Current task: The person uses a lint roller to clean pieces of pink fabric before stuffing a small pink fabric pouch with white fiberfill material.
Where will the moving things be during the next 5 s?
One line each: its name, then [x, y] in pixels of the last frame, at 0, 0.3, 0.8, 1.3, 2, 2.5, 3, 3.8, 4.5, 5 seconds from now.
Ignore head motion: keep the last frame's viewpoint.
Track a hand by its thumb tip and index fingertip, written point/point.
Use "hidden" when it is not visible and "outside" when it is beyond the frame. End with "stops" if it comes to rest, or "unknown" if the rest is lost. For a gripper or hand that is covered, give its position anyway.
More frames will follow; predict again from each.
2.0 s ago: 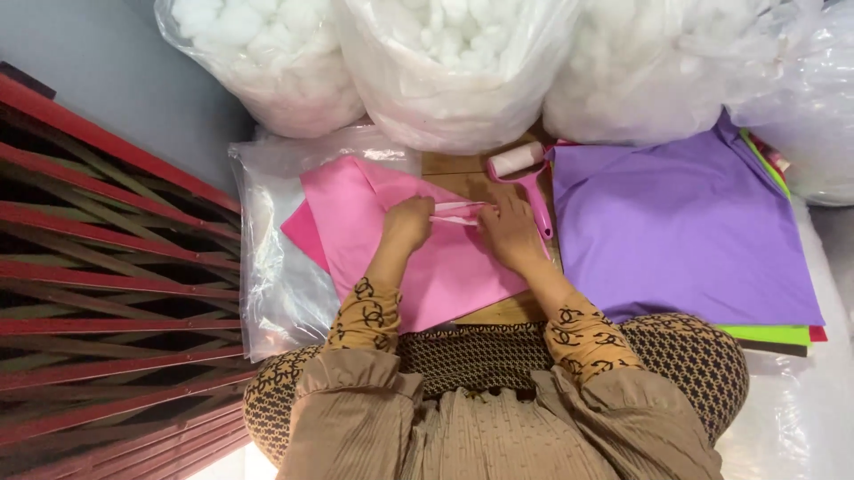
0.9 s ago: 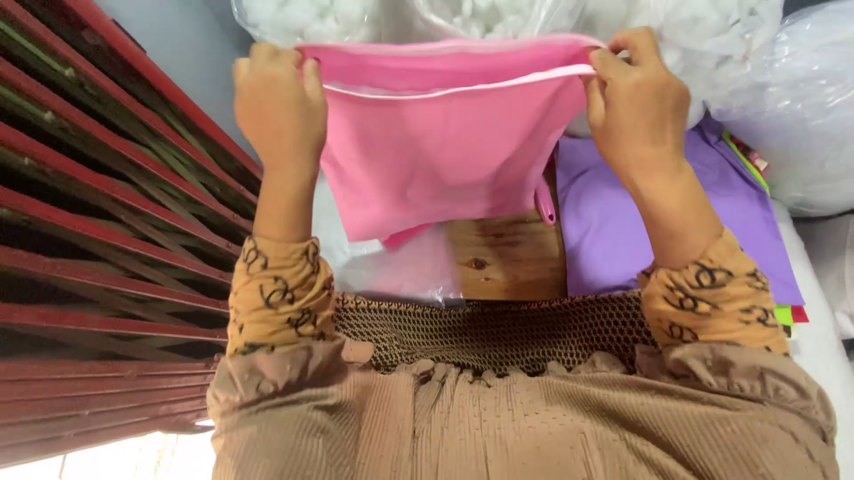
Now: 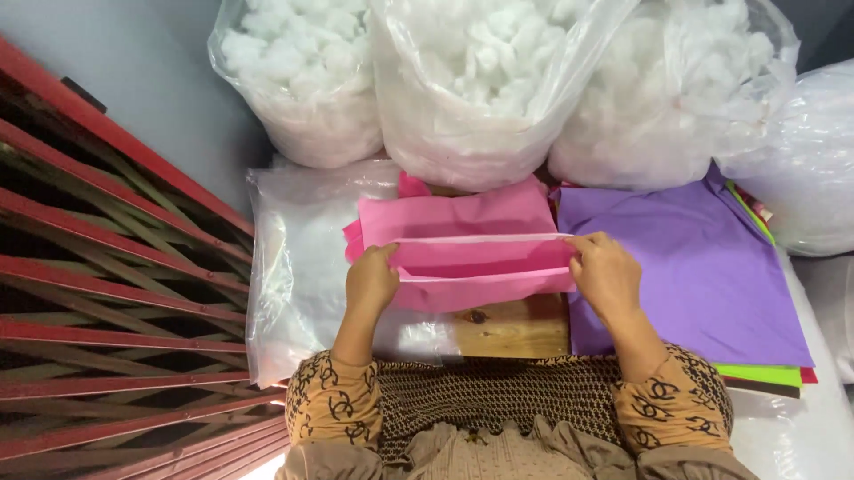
light pink fabric pouch: [467, 248] [474, 246] [481, 242] [475, 243] [495, 242] [492, 241] [482, 248] [487, 242] [479, 257] [471, 240]
left hand: [392, 271]/[398, 249] [412, 254]/[418, 232] [418, 270]/[408, 234] [402, 245]/[416, 242] [410, 264]/[400, 255] [467, 320]/[462, 290] [406, 245]/[403, 245] [380, 258]/[390, 250] [371, 244]/[384, 236] [380, 244]/[382, 217]
right hand: [574, 259]/[569, 247] [573, 253]/[570, 232] [596, 236]/[597, 226] [562, 262]/[559, 239] [606, 222]/[600, 221] [593, 228]/[588, 228] [579, 254]/[579, 257] [587, 248]/[577, 216] [588, 236]/[578, 223] [559, 267]/[542, 261]

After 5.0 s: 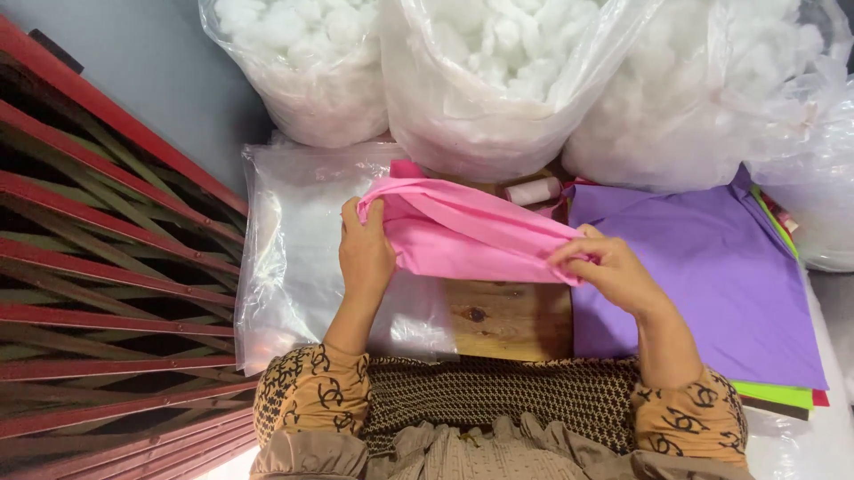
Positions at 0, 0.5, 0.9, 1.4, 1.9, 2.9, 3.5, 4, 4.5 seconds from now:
light pink fabric pouch: [474, 233] [492, 268] [480, 225] [489, 247] [503, 257] [489, 249] [501, 265] [490, 254] [487, 265]
left hand: [377, 232]/[381, 204] [407, 290]/[424, 267] [399, 240]/[396, 240] [389, 267]/[397, 235] [400, 272]/[398, 262] [392, 262]/[410, 256] [404, 267]/[414, 246] [393, 266]/[390, 229] [396, 302]/[408, 253]
right hand: [566, 267]/[549, 259] [573, 278]/[576, 249] [568, 267]/[565, 246] [595, 252]/[586, 230] [620, 247]/[615, 233] [581, 248]/[578, 229] [589, 259]/[581, 249] [600, 252]/[596, 245] [564, 279]/[566, 254]

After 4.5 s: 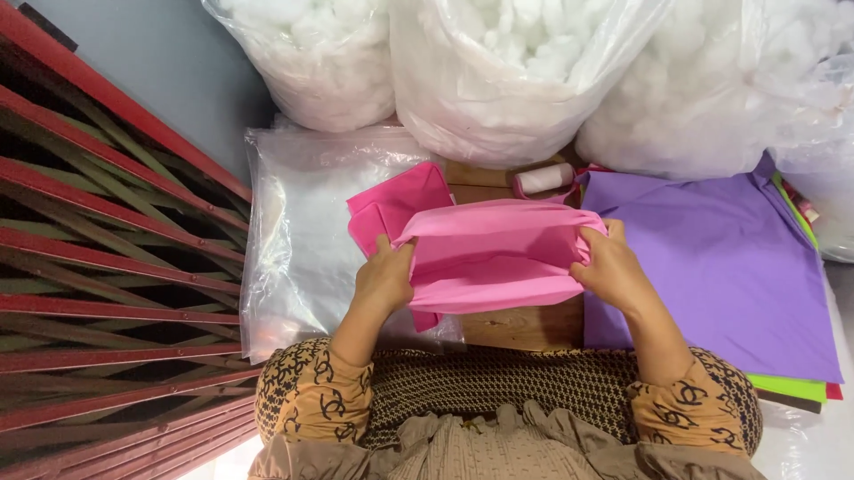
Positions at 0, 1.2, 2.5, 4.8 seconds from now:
left hand: [401, 290]/[413, 240] [402, 252]/[412, 244] [464, 310]/[459, 244] outside/[531, 1]
right hand: [572, 269]/[575, 242] [584, 247]/[574, 235] [516, 306]/[507, 242] [580, 27]/[569, 40]

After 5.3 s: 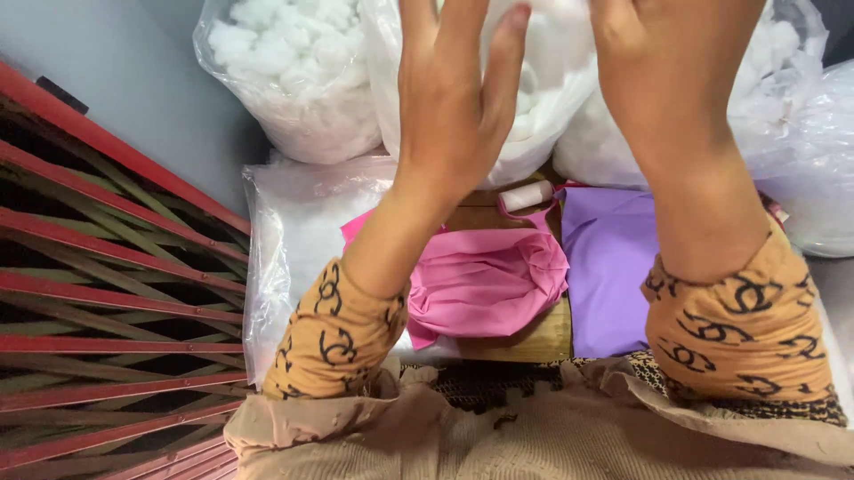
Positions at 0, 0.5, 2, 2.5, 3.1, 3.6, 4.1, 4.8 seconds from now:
white fiberfill clump: hidden [471, 224] [477, 270] [481, 276] [480, 258] [472, 264] [451, 247] [468, 264]
right hand: outside/[649, 37] [533, 234]/[506, 222] [490, 291]/[483, 253] [511, 261]/[507, 247] [521, 257]/[516, 242] [485, 271]/[483, 251] [503, 274]/[499, 249] [470, 291]/[472, 247]

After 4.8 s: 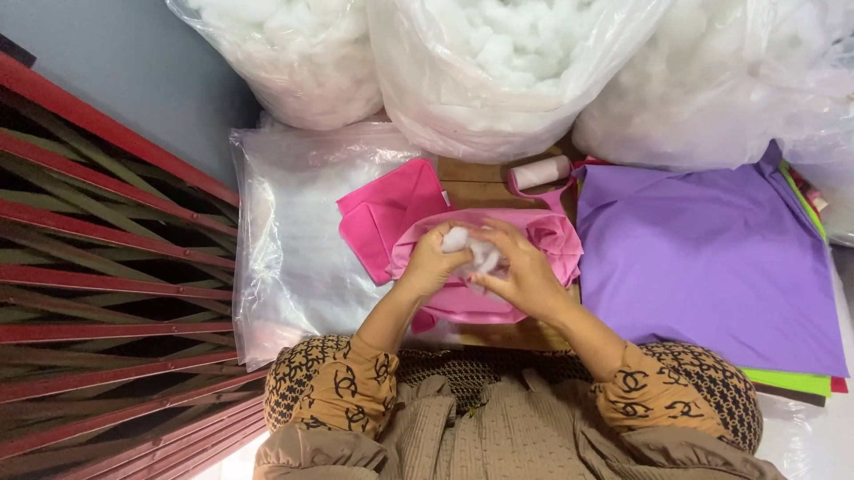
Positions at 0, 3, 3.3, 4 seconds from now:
white fiberfill clump: [472, 252] [483, 266] stops
white fiberfill clump: hidden hidden outside [469, 234]

